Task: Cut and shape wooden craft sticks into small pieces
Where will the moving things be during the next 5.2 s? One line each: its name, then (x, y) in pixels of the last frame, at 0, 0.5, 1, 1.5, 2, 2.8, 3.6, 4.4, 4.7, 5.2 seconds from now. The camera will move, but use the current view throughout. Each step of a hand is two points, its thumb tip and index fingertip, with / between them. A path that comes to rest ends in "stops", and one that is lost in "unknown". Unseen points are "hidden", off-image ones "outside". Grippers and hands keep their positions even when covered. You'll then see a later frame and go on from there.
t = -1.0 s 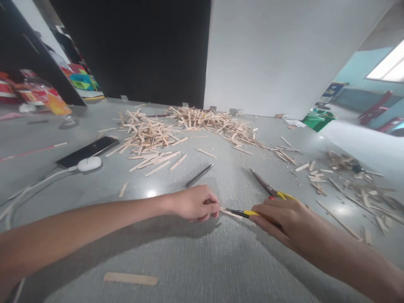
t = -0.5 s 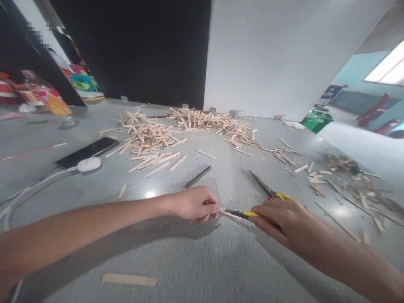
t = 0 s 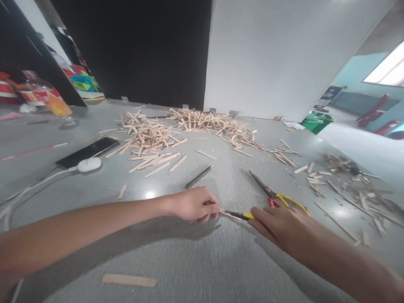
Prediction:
wooden craft stick: (225, 214) (224, 213) (225, 212) (224, 190) (218, 189) (219, 193) (220, 197) (217, 198) (222, 200) (224, 201)
yellow utility knife: (251, 217) (246, 216) (248, 215) (258, 209) (254, 229) (262, 223) (261, 229) (305, 223) (296, 196) (236, 219)
left hand: (223, 211)/(213, 224) (221, 212)/(211, 223) (222, 212)/(211, 223) (226, 190)/(224, 199) (228, 203)/(225, 180) (225, 209)/(223, 184) (224, 214)/(222, 184) (232, 206)/(223, 201) (233, 204)/(228, 206) (232, 204)/(227, 202)
right hand: (252, 220)/(260, 232) (252, 217)/(254, 223) (257, 218)/(253, 224) (255, 210)/(259, 228) (238, 225)/(241, 240) (239, 222)/(250, 237) (241, 229)/(247, 243) (279, 210)/(278, 221) (266, 199)/(274, 210) (251, 203)/(244, 204)

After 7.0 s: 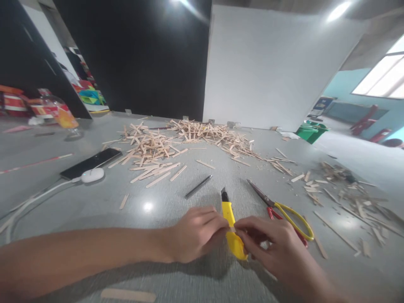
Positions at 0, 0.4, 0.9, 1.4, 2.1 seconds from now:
wooden craft stick: (232, 229) (230, 230) (229, 230) (227, 227) (227, 211)
left hand: (226, 232)/(230, 233) (225, 231)/(227, 235) (226, 232)/(224, 240) (218, 217)/(214, 225) (220, 213)/(225, 216)
right hand: (238, 232)/(233, 238) (238, 235)/(230, 238) (235, 235)/(228, 237) (239, 234)/(232, 238) (278, 217)/(278, 227)

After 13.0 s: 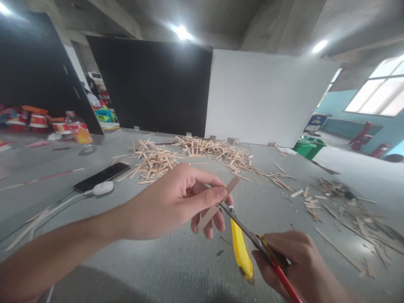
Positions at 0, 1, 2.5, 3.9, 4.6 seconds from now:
wooden craft stick: (218, 203) (221, 204) (220, 181) (207, 178) (211, 180)
scissors with red and yellow handles: (259, 242) (258, 238) (262, 236) (239, 248) (249, 252)
left hand: (233, 191)/(230, 215) (231, 195)/(222, 205) (229, 184)/(228, 182) (212, 175)/(219, 189) (218, 177)/(220, 196)
right hand: (257, 251)/(280, 279) (257, 246)/(282, 266) (265, 252)/(271, 276) (234, 257)/(253, 266) (236, 259)/(255, 283)

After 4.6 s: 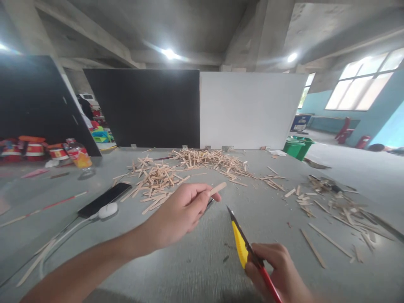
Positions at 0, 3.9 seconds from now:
wooden craft stick: (211, 193) (220, 204)
scissors with red and yellow handles: (251, 253) (262, 234)
left hand: (216, 190)/(219, 206) (231, 209)/(236, 210)
right hand: (241, 262)/(259, 281) (285, 244)/(280, 249)

